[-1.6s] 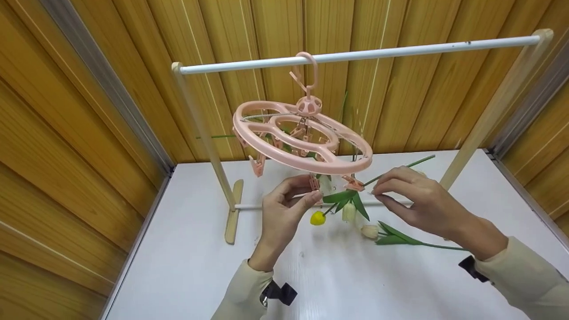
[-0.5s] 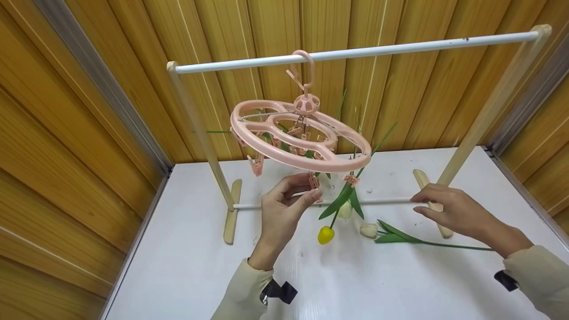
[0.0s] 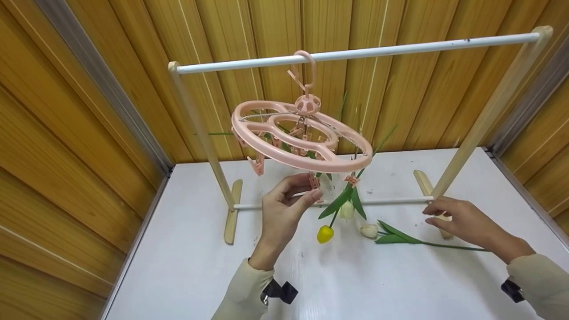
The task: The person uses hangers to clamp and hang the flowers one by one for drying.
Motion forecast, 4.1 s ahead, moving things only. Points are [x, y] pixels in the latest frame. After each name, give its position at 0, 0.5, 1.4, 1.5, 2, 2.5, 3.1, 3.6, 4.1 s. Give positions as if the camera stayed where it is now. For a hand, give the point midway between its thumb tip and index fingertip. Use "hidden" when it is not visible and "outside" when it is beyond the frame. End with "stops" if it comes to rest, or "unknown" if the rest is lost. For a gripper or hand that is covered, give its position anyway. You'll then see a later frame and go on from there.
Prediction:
white tulip: [414, 241] [414, 241] [414, 241] [414, 241] [416, 243] [414, 233] [411, 239] [398, 237] [382, 231]
right hand: [431, 223] [434, 236] [445, 250] [446, 250] [449, 253] [447, 244] [445, 240] [431, 238] [415, 229]

